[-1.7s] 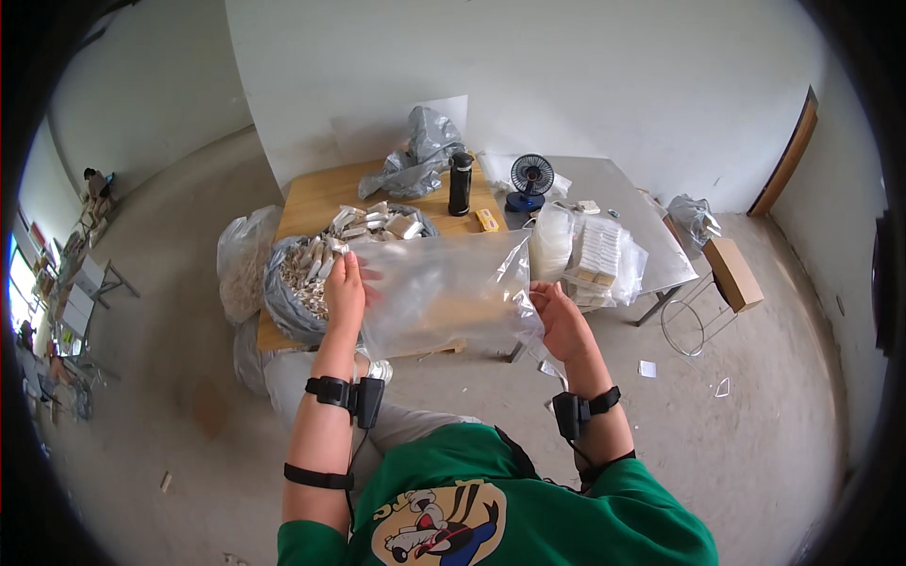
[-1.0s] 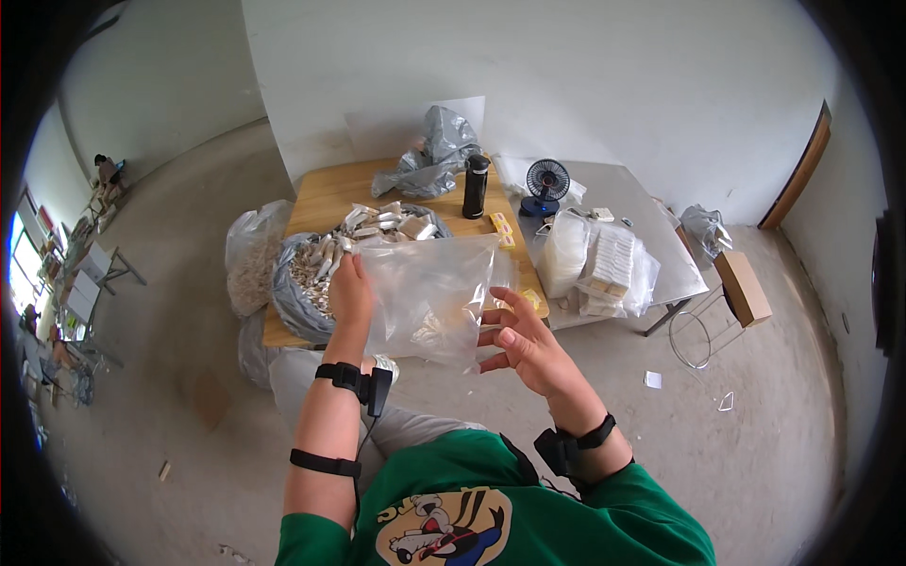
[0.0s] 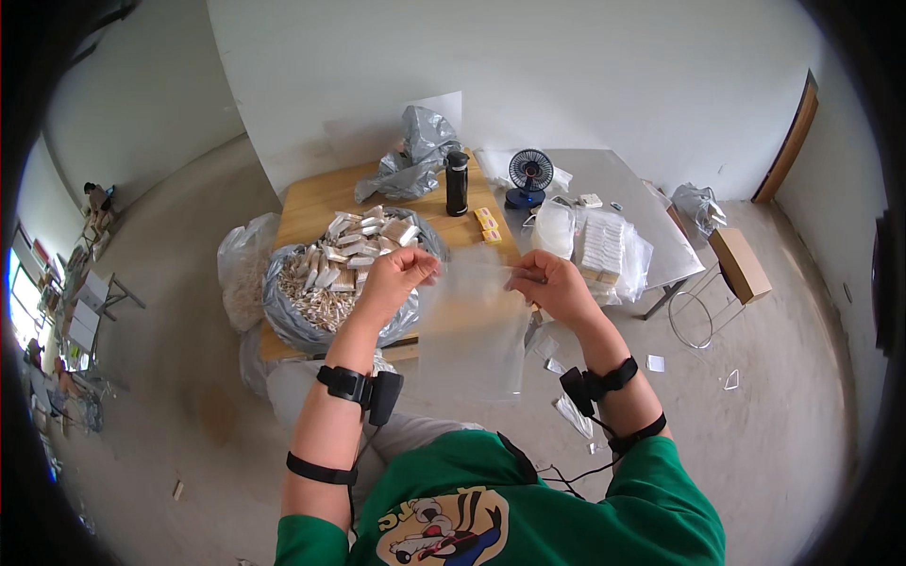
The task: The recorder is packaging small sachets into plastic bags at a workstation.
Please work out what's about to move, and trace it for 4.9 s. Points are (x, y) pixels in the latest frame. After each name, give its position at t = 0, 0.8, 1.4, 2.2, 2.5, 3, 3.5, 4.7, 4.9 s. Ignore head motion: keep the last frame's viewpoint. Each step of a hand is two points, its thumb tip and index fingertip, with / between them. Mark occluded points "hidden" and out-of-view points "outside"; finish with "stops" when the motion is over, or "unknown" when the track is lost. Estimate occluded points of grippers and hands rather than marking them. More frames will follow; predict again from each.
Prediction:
large clear zip bag: (471, 328) (517, 307) (534, 292) (567, 286) (661, 220) (609, 241) (609, 241) hidden hidden
left hand: (434, 259)/(436, 266) (470, 328)/(465, 324) (455, 299)/(466, 301) (493, 305)/(493, 313) (474, 307)/(477, 310) (362, 352)/(367, 354) (384, 342)/(387, 344) (386, 335)/(386, 332) (368, 312)/(370, 306)
right hand: (516, 282)/(515, 273) (532, 269)/(530, 267) (598, 279)/(597, 285) (614, 307)/(608, 304) (665, 254)/(663, 249) (630, 283)/(629, 289) (662, 295)/(662, 292) (383, 298)/(368, 287) (386, 292)/(371, 280)

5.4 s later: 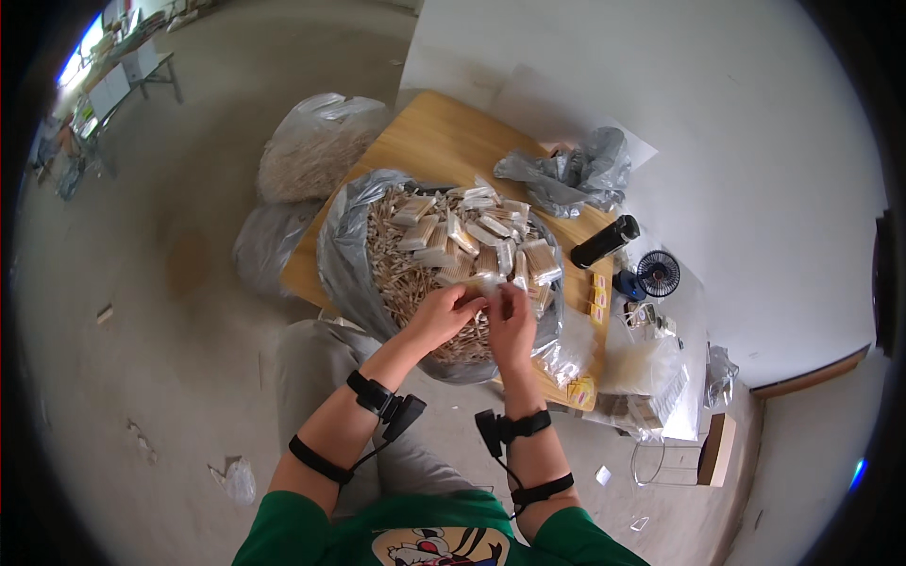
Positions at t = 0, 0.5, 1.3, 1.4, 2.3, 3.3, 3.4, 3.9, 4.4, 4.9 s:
small clear cotton swab sachet: (481, 286) (461, 296) (474, 303) (475, 303) (486, 302) (468, 323) (468, 320) (465, 320) (463, 321) (466, 310)
yellow label card: hidden hidden hidden hidden (489, 305) hidden hidden hidden hidden (469, 313)
left hand: (477, 304)/(468, 305) (452, 310)/(451, 322) (462, 327)/(463, 324) (464, 327)/(463, 325) (463, 307)/(451, 307) (461, 312)/(459, 311) (460, 309)/(457, 308) (453, 304)/(452, 304) (457, 308)/(452, 305) (445, 298)/(439, 301)
right hand: (494, 298)/(502, 289) (464, 334)/(466, 315) (475, 330)/(475, 316) (478, 331)/(479, 319) (502, 316)/(497, 311) (479, 315)/(481, 311) (484, 312)/(484, 308) (504, 307)/(504, 309) (474, 304)/(473, 301) (500, 307)/(485, 311)

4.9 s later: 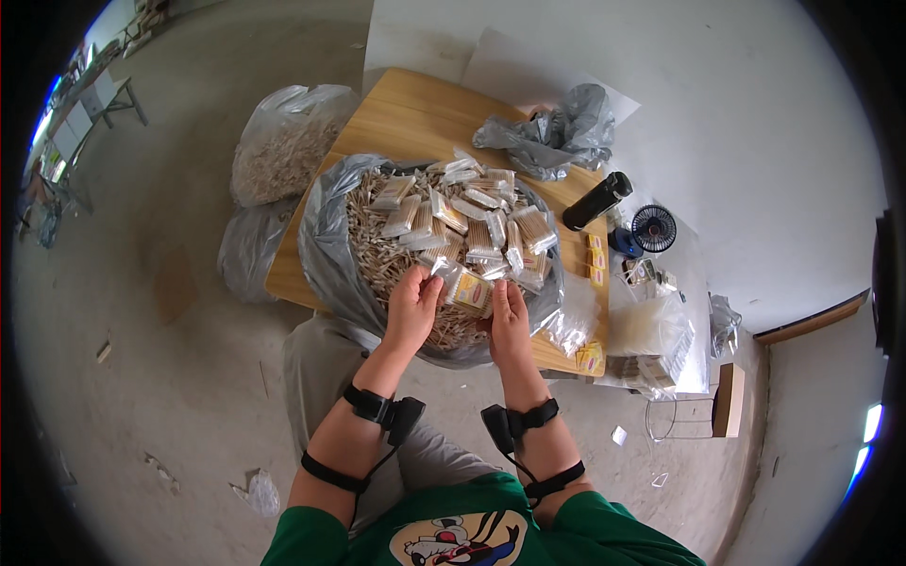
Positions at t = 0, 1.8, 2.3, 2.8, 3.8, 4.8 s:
small clear cotton swab sachet: (466, 289) (435, 259) (413, 284) (461, 313) (559, 320) hidden
yellow label card: (470, 291) (457, 283) (501, 289) (590, 360) hidden hidden
left hand: (442, 279)/(437, 283) (422, 243)/(410, 250) (381, 264)/(375, 281) (438, 288)/(429, 307) (534, 367)/(548, 351) (546, 361)/(554, 333)
right hand: (501, 282)/(486, 287) (459, 293)/(458, 272) (499, 295)/(507, 298) (594, 360)/(594, 367) (562, 338)/(572, 329) (560, 300)/(574, 294)

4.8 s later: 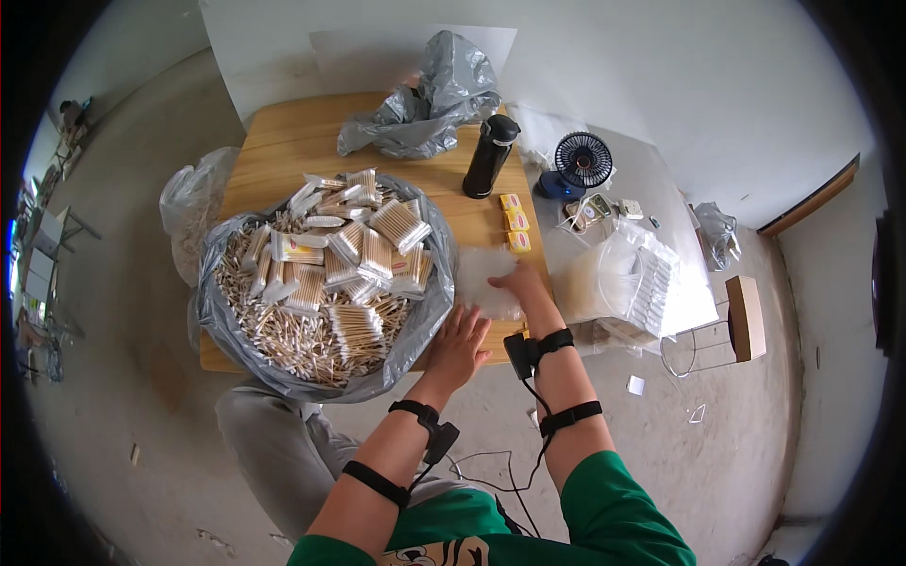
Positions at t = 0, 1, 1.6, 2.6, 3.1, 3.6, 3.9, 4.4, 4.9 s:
stack of small clear bags: (487, 282) (487, 331) (485, 321) (481, 320) (481, 321) (481, 321) (476, 319) (477, 325) (475, 330)
left hand: (487, 353)/(486, 320) (482, 356)/(459, 295) (469, 326)/(463, 310) (466, 341)/(455, 306) (466, 347)/(455, 313) (466, 337)/(457, 309) (462, 342)/(447, 306) (461, 342)/(457, 312) (457, 335)/(457, 324)
right hand: (486, 281)/(507, 266) (491, 347)/(496, 322) (499, 347)/(504, 310) (498, 339)/(525, 295) (491, 337)/(506, 287) (490, 341)/(510, 295) (475, 350)/(461, 310) (486, 343)/(483, 284) (485, 346)/(489, 320)

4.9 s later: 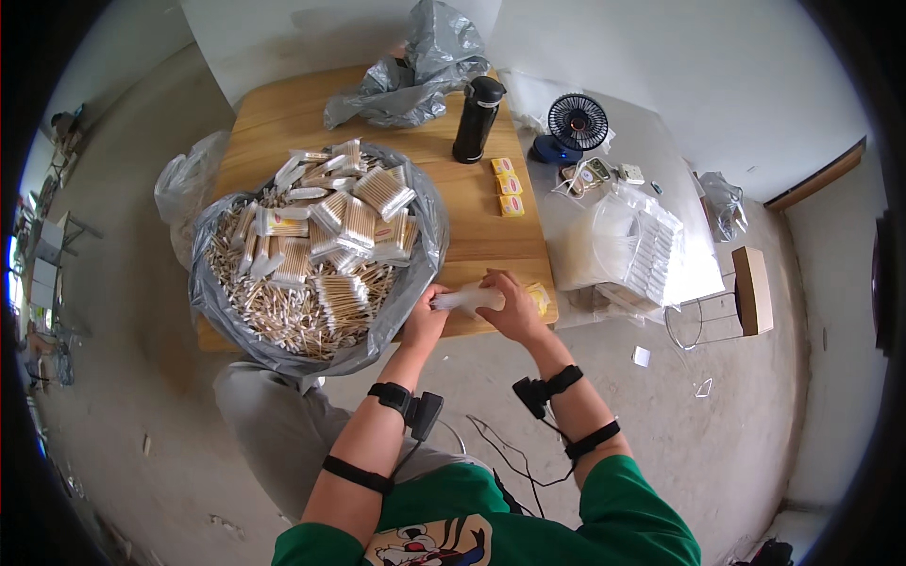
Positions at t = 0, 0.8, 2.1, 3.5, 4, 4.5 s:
stack of small clear bags: (467, 299) (461, 299) (584, 310) (609, 269) hidden hidden
left hand: (452, 304)/(451, 294) (449, 307)/(440, 286) (529, 291)/(536, 275) (596, 303)/(610, 288) (598, 294)/(604, 285) (604, 296)/(605, 282)
right hand: (480, 316)/(483, 289) (463, 315)/(481, 283) (596, 312)/(608, 275) (623, 268)/(612, 241) (605, 241)/(610, 220) (614, 245)/(622, 226)

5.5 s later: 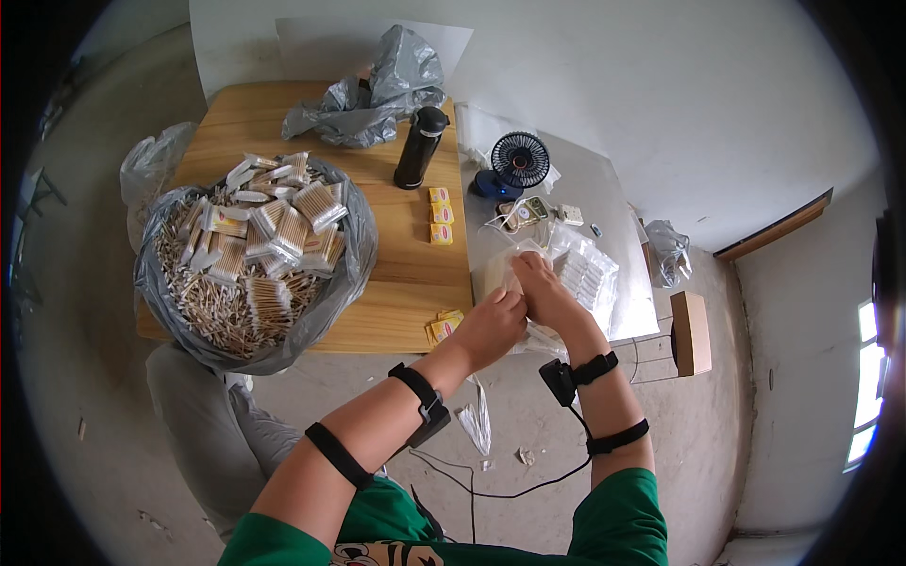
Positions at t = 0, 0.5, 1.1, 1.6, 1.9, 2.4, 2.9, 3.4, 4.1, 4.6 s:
loose pile of yellow labels: (444, 328) (444, 328) (444, 328) (444, 328) (444, 328) (446, 328) (447, 309) (452, 296) (437, 302) (437, 302)
left hand: (514, 329)/(514, 324) (518, 323)/(520, 321) (518, 321)/(538, 312) (436, 294)/(462, 274) (376, 326)/(398, 311) (344, 355)/(361, 344) (332, 356)/(345, 340) (285, 313)/(280, 285) (275, 320)/(275, 288) (293, 315)/(292, 280)
right hand: (521, 291)/(515, 261) (520, 288)/(514, 282) (501, 294)/(508, 297) (538, 283)/(528, 271) (509, 315)/(505, 305) (431, 340)/(462, 315) (428, 307)/(458, 292) (443, 288)/(468, 271) (316, 246)/(310, 222) (298, 255)/(300, 225)

